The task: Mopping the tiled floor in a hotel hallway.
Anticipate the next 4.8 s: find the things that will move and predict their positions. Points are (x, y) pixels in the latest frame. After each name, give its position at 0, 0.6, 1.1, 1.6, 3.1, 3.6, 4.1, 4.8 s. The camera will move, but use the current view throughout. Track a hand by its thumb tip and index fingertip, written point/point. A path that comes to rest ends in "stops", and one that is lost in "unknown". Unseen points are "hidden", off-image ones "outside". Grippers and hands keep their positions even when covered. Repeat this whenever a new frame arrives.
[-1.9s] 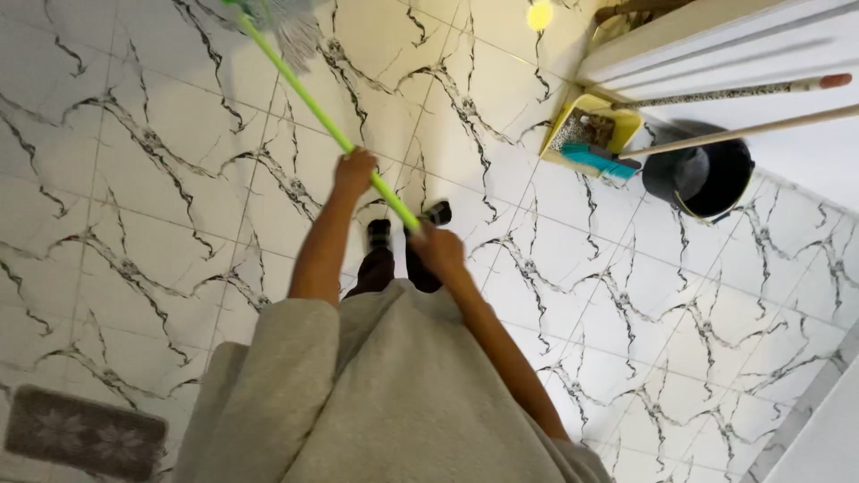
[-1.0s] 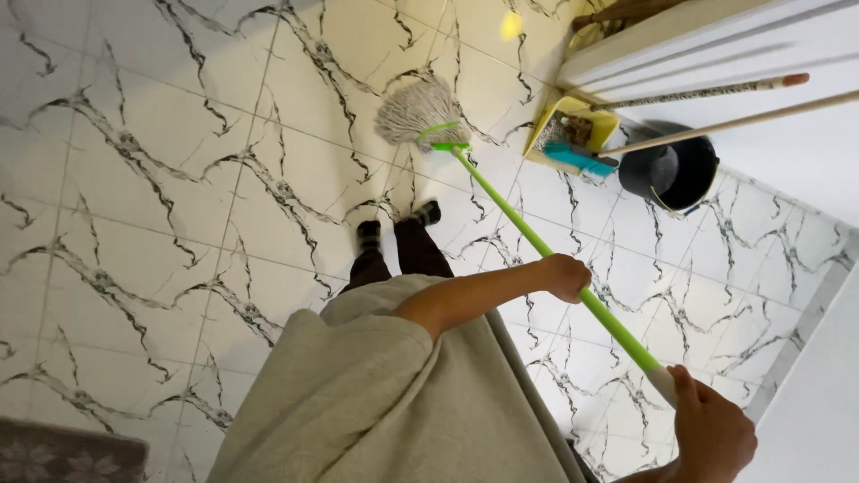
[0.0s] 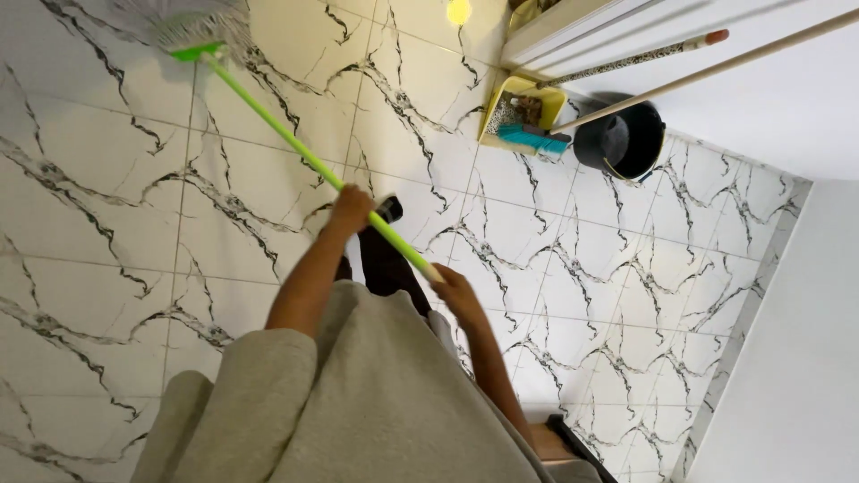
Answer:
string mop with green handle: (302, 150) (476, 253) (320, 183) (320, 177) (274, 221) (520, 310) (464, 284) (405, 252)
left hand: (368, 212)/(367, 211) (527, 324)/(528, 324) (403, 221)/(399, 219) (408, 236)/(408, 235) (358, 263)/(355, 260) (549, 373)/(543, 372) (501, 331)/(498, 326) (451, 296)/(447, 293)
right hand: (432, 283)/(428, 267) (637, 403)/(632, 415) (489, 248)/(481, 247) (478, 295)/(481, 282) (422, 318)/(427, 310) (622, 467)/(624, 471) (605, 405)/(600, 402) (524, 367)/(525, 357)

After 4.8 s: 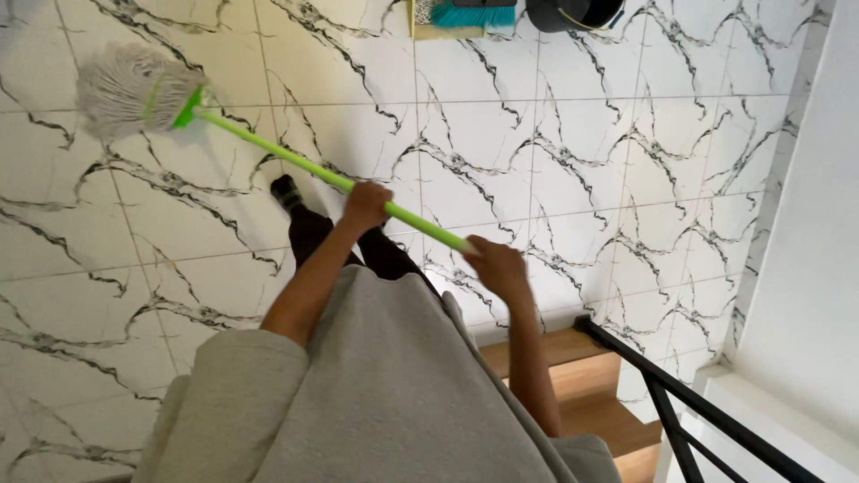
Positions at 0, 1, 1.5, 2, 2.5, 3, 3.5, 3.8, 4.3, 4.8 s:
string mop with green handle: (302, 162) (372, 170) (192, 209) (116, 309) outside outside outside outside outside outside
left hand: (390, 207)/(384, 205) (453, 206)/(451, 202) (294, 233)/(292, 227) (282, 266)/(277, 253) (42, 187)/(17, 160) (36, 54)/(6, 61) (36, 68)/(24, 84) (16, 140)/outside outside outside
right hand: (463, 254)/(466, 245) (550, 229)/(550, 240) (331, 271)/(322, 254) (352, 428)/(292, 390) outside outside outside outside outside outside

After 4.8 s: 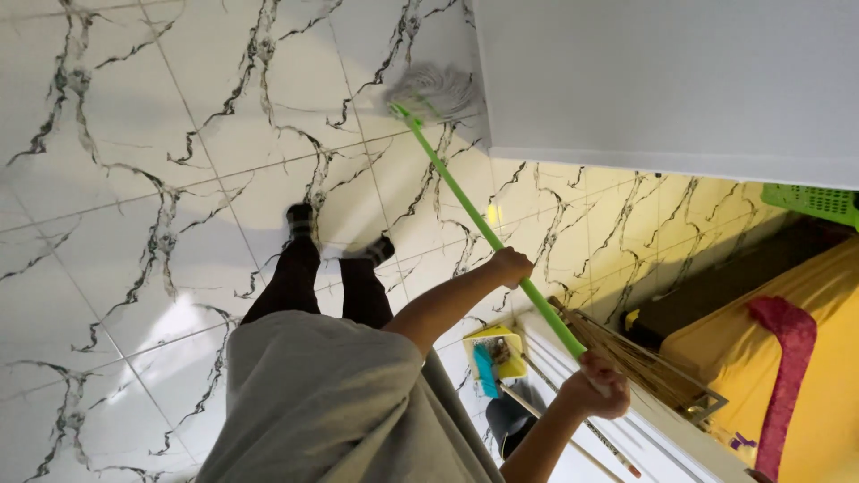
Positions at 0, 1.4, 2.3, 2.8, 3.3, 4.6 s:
string mop with green handle: (467, 205) (222, 140) (240, 155) (249, 129) (431, 217) (418, 178)
left hand: (513, 283)/(520, 279) (293, 201)/(294, 197) (339, 231)/(340, 231) (349, 184)/(346, 182) (491, 279)/(492, 277) (482, 221)/(484, 218)
right hand: (622, 385)/(602, 382) (322, 309)/(322, 306) (329, 303)/(329, 308) (417, 282)/(405, 285) unknown

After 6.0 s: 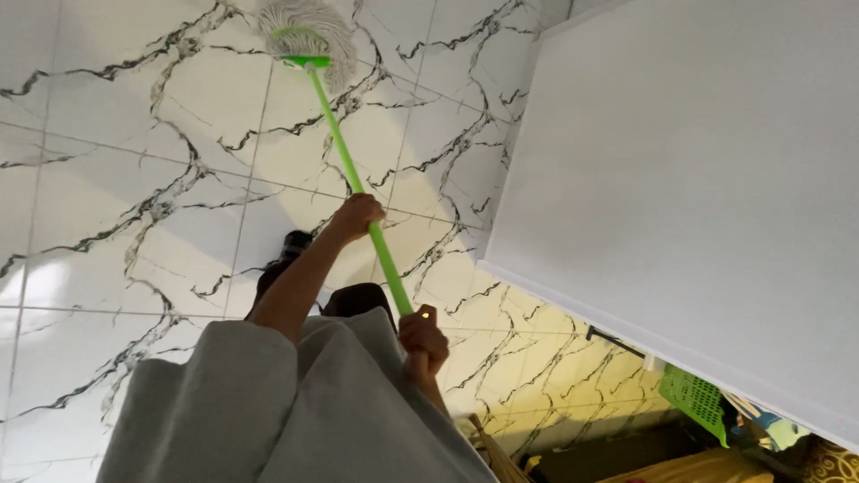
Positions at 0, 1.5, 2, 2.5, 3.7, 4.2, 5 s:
string mop with green handle: (349, 168) (134, 185) (424, 214) (439, 233) (230, 106) (224, 129) (286, 189)
left hand: (378, 224)/(379, 223) (246, 215)/(226, 206) (479, 263)/(473, 260) (481, 288)/(480, 281) (312, 177)/(307, 144) (320, 221)/(321, 211) (376, 285)/(379, 277)
right hand: (417, 339)/(413, 350) (330, 268)/(331, 276) (619, 361)/(594, 365) (604, 365)/(591, 365) (352, 242)/(343, 225) (354, 269)/(349, 258) (420, 338)/(418, 331)

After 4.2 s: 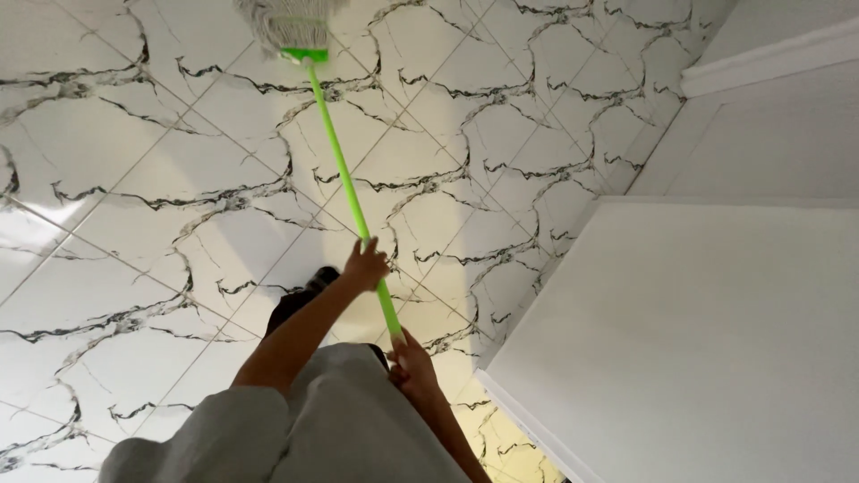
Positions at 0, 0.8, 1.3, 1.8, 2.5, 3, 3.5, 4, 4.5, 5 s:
string mop with green handle: (346, 181) (364, 243) (350, 208) (353, 192) (511, 405) (483, 381) (333, 209) (404, 294) (489, 470) (439, 379)
left hand: (376, 281)/(381, 273) (393, 358)/(399, 352) (397, 307)/(395, 304) (386, 281)/(383, 279) outside (501, 473)/(501, 467) (360, 283)/(360, 277) (433, 378)/(432, 374) outside (463, 457)/(459, 447)
right hand: (397, 336)/(395, 324) (429, 428)/(427, 420) (438, 362)/(434, 366) (425, 342)/(424, 344) outside outside (448, 341)/(435, 350) outside outside outside

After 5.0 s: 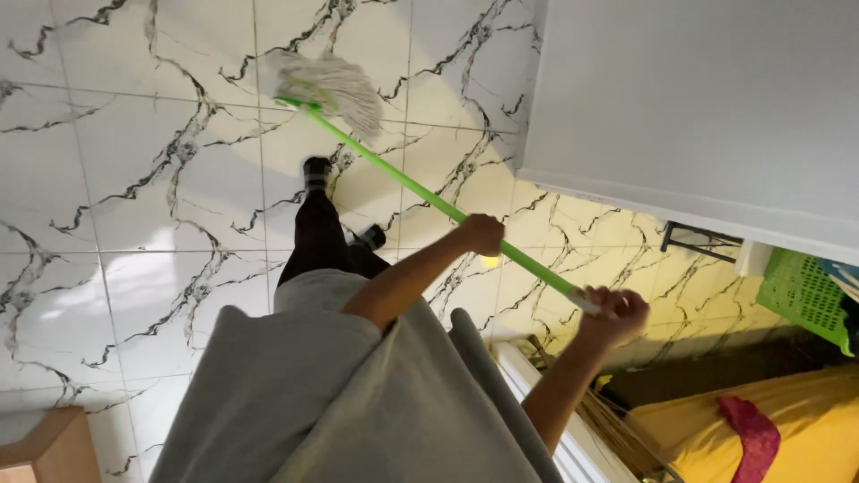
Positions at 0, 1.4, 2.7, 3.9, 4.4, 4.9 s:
string mop with green handle: (423, 192) (531, 294) (369, 231) (139, 285) (306, 270) (432, 327)
left hand: (493, 250)/(486, 244) (554, 360)/(549, 354) (446, 271)/(448, 269) (255, 282)/(256, 277) (404, 301)/(404, 299) (495, 379)/(499, 373)
right hand: (637, 298)/(621, 300) (661, 480)/(646, 482) (573, 357)/(563, 362) (319, 309)/(310, 320) (528, 375)/(514, 380) outside

